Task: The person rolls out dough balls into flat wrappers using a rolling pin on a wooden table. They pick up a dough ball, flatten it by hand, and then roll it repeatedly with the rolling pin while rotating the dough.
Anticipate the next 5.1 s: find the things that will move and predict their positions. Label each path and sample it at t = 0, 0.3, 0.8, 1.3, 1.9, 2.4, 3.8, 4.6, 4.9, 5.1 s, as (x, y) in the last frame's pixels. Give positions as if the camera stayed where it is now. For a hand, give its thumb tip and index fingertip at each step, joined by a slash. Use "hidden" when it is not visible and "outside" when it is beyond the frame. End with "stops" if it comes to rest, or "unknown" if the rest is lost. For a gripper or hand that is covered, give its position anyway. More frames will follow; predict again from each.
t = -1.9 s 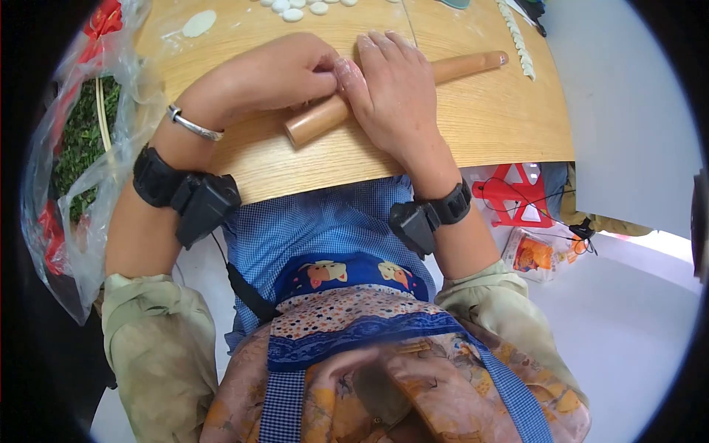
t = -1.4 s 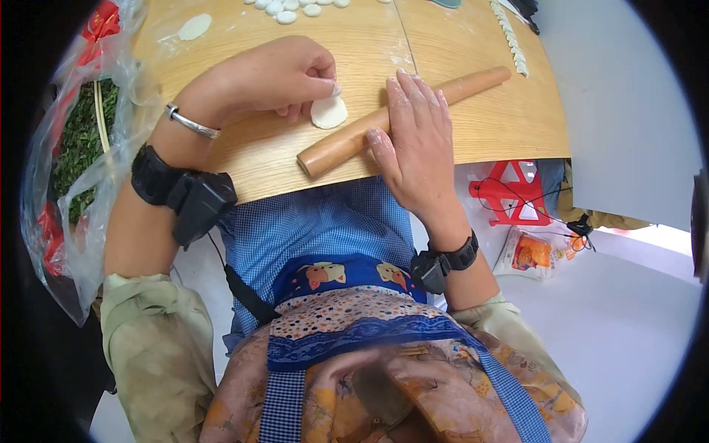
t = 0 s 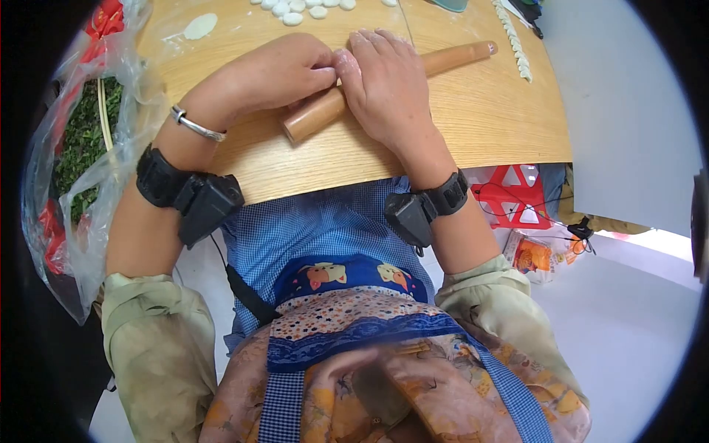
wooden rolling pin: (392, 82) (407, 110) (403, 102) (411, 124) (399, 92) (410, 118) (403, 96) (410, 110) (402, 98) (396, 83)
round white dough wrapper: hidden (319, 113) (324, 114) (332, 112) (324, 101) (331, 108) (328, 102) (327, 105) (322, 104) (319, 95)
left hand: (344, 73)/(320, 86) (329, 102)/(323, 99) (346, 85)/(327, 104) (332, 106)/(327, 100) (346, 68)/(329, 92) (332, 98)/(327, 94) (353, 64)/(326, 91) (335, 91)/(331, 87) (350, 68)/(320, 86) (347, 58)/(319, 82)
right hand: (334, 63)/(356, 41) (369, 121)/(392, 80) (348, 88)/(373, 55) (371, 139)/(399, 92) (341, 76)/(371, 43) (370, 134)/(400, 88) (352, 93)/(382, 55) (369, 129)/(402, 84) (357, 104)/(387, 65) (340, 72)/(369, 40)

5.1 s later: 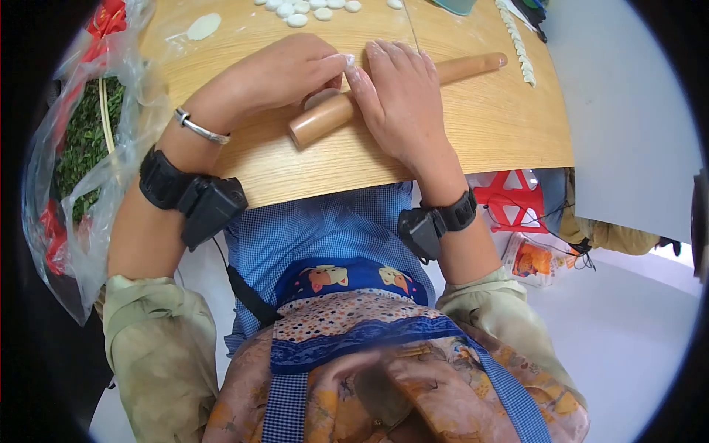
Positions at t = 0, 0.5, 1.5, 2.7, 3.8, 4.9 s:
wooden rolling pin: (400, 89) (414, 119) (417, 128) (414, 122) (403, 106) (406, 113)
round white dough wrapper: (322, 100) (332, 109) (338, 116) (333, 116) (326, 108) (322, 104)
left hand: (351, 63)/(323, 86) (339, 98)/(333, 95) (336, 104)/(331, 101) (351, 87)/(332, 97) (352, 63)/(323, 95) (336, 85)/(325, 89)
right hand: (343, 77)/(374, 44) (377, 137)/(406, 92) (378, 143)/(401, 101) (369, 125)/(393, 82) (352, 93)/(375, 59) (360, 112)/(382, 74)

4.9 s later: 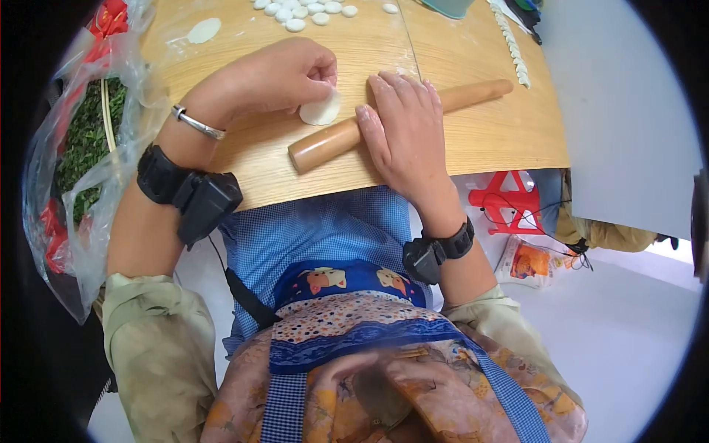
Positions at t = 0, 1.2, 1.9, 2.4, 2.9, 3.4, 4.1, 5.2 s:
wooden rolling pin: (402, 114) (402, 109) (410, 128) (396, 103) (408, 125) (403, 119) (408, 125) (411, 130)
round white dough wrapper: (320, 106) (326, 110) (327, 116) (321, 107) (329, 115) (317, 109) (324, 121) (331, 112)
left hand: (334, 88)/(324, 92) (346, 72)/(316, 92) (330, 106)/(327, 100) (353, 66)/(322, 98) (324, 109)/(322, 102) (345, 87)/(322, 99) (331, 105)/(329, 105) (325, 109)/(323, 104)
right hand: (357, 114)/(379, 77) (360, 99)/(378, 69) (378, 145)/(399, 100) (349, 91)/(369, 59) (374, 141)/(397, 93) (366, 125)/(385, 84) (380, 143)/(396, 102) (380, 146)/(404, 101)

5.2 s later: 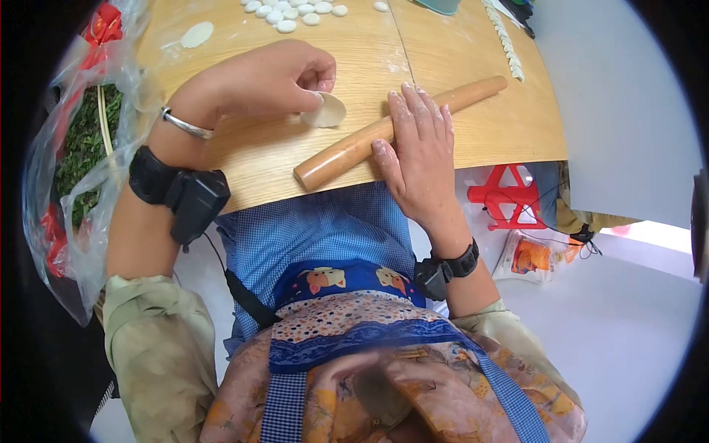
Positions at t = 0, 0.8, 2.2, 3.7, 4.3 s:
wooden rolling pin: (403, 125) (387, 97) (397, 110) (392, 104) (383, 87)
round white dough wrapper: (323, 110) (301, 114) (316, 101) (299, 114) (295, 108)
left hand: (317, 107)/(315, 102) (317, 96)/(303, 98) (309, 100)/(308, 94) (318, 88)/(304, 94) (317, 83)/(296, 91)
right hand: (373, 141)/(396, 97) (346, 86)/(360, 54) (371, 122)/(390, 80) (363, 112)/(382, 74) (351, 77)/(368, 50)

